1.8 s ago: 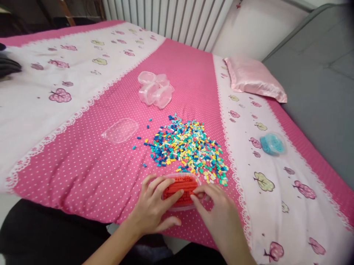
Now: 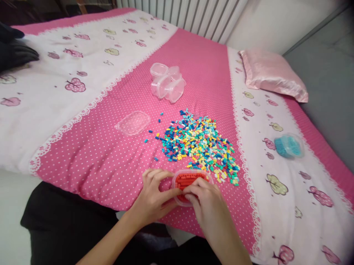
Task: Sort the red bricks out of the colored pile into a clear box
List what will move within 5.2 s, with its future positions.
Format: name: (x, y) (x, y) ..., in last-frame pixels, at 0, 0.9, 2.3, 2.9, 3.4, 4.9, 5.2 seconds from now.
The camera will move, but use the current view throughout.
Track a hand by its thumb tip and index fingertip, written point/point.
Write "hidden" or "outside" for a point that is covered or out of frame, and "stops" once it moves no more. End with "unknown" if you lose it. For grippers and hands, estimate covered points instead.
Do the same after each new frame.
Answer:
small red brick: hidden hidden (228, 170) (200, 188) (200, 188) (202, 199) (202, 201)
left hand: (177, 193)/(180, 190) (175, 196)/(176, 177) (181, 193)/(190, 185) (197, 187)/(201, 192) (197, 189)/(199, 190) (209, 197)/(194, 205) (207, 199)/(197, 206)
right hand: (189, 192)/(182, 199) (232, 166)/(226, 162) (227, 170)/(227, 170) (202, 189)/(200, 188) (204, 190)/(200, 186) (204, 194)/(212, 199) (203, 197)/(212, 200)

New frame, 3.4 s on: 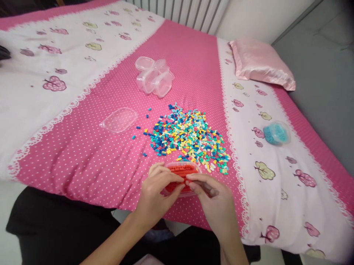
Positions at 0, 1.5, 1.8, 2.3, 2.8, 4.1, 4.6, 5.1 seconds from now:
small red brick: (185, 180) (186, 191) (186, 193) (183, 186) (177, 187) hidden hidden hidden
left hand: (182, 182)/(184, 183) (192, 188)/(179, 197) (190, 190)/(181, 198) (176, 186)/(181, 187) (171, 185)/(177, 187) (173, 196)/(182, 196) (175, 196)/(182, 197) (174, 191)/(182, 192)
right hand: (190, 182)/(186, 179) (188, 186)/(195, 189) (187, 189)/(195, 190) (185, 188)/(185, 185) (202, 162)/(196, 160) (159, 128)/(160, 123) (160, 126)/(161, 125) (153, 134)/(155, 130)

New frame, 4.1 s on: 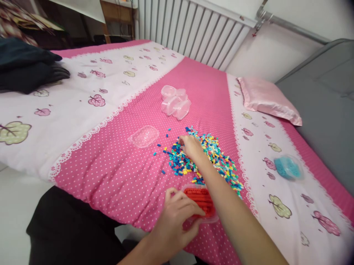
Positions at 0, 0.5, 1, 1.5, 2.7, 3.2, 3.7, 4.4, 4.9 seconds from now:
small red brick: hidden hidden hidden hidden (212, 213) (212, 212) (209, 214) (215, 219) (216, 220)
left hand: (195, 217)/(205, 219) (196, 218)/(206, 220) (196, 213)/(205, 215) (197, 211)/(207, 215) (206, 210)/(210, 215) (207, 213)/(213, 214) (201, 211)/(206, 214) (208, 216)/(214, 222) (209, 218)/(214, 221)
right hand: (178, 146)/(179, 141) (180, 145)/(180, 144) (173, 151)/(175, 147) (176, 148)/(176, 147) (215, 212)/(219, 216) (213, 212)/(222, 211) (212, 213)/(213, 220) (219, 219)/(216, 213) (221, 216)/(223, 212)

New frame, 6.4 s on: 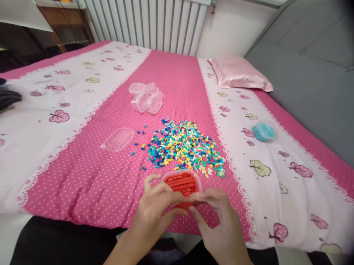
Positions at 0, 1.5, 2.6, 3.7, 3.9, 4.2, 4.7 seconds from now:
small red brick: hidden hidden hidden hidden (195, 129) (191, 169) (178, 187)
left hand: (189, 206)/(186, 201) (187, 198)/(188, 199) (176, 196)/(183, 197) (173, 192)/(179, 194) (171, 188)/(176, 188) (169, 180)/(176, 183) (177, 186)/(176, 186)

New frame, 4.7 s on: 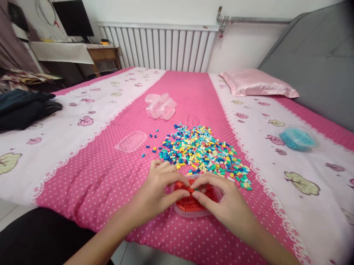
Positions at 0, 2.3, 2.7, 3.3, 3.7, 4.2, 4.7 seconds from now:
left hand: (190, 189)/(189, 190) (187, 190)/(167, 200) (186, 183)/(168, 197) (184, 182)/(169, 198) (185, 186)/(175, 201) (172, 194)/(175, 203) (170, 196)/(170, 217)
right hand: (194, 191)/(191, 192) (207, 192)/(204, 195) (206, 192)/(204, 195) (207, 190)/(204, 194) (206, 191)/(204, 194) (205, 181)/(202, 186) (185, 186)/(180, 197)

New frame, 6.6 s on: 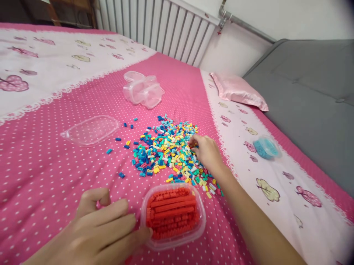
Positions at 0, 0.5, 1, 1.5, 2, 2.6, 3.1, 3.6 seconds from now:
small red brick: hidden hidden (191, 145) (149, 207) hidden hidden hidden hidden
right hand: (193, 148)/(190, 145) (193, 146)/(191, 146) (193, 149)/(192, 147) (150, 208)/(155, 220) (149, 207)/(154, 223) (187, 191)/(186, 200) (221, 182)/(213, 181) (197, 221)/(185, 205)

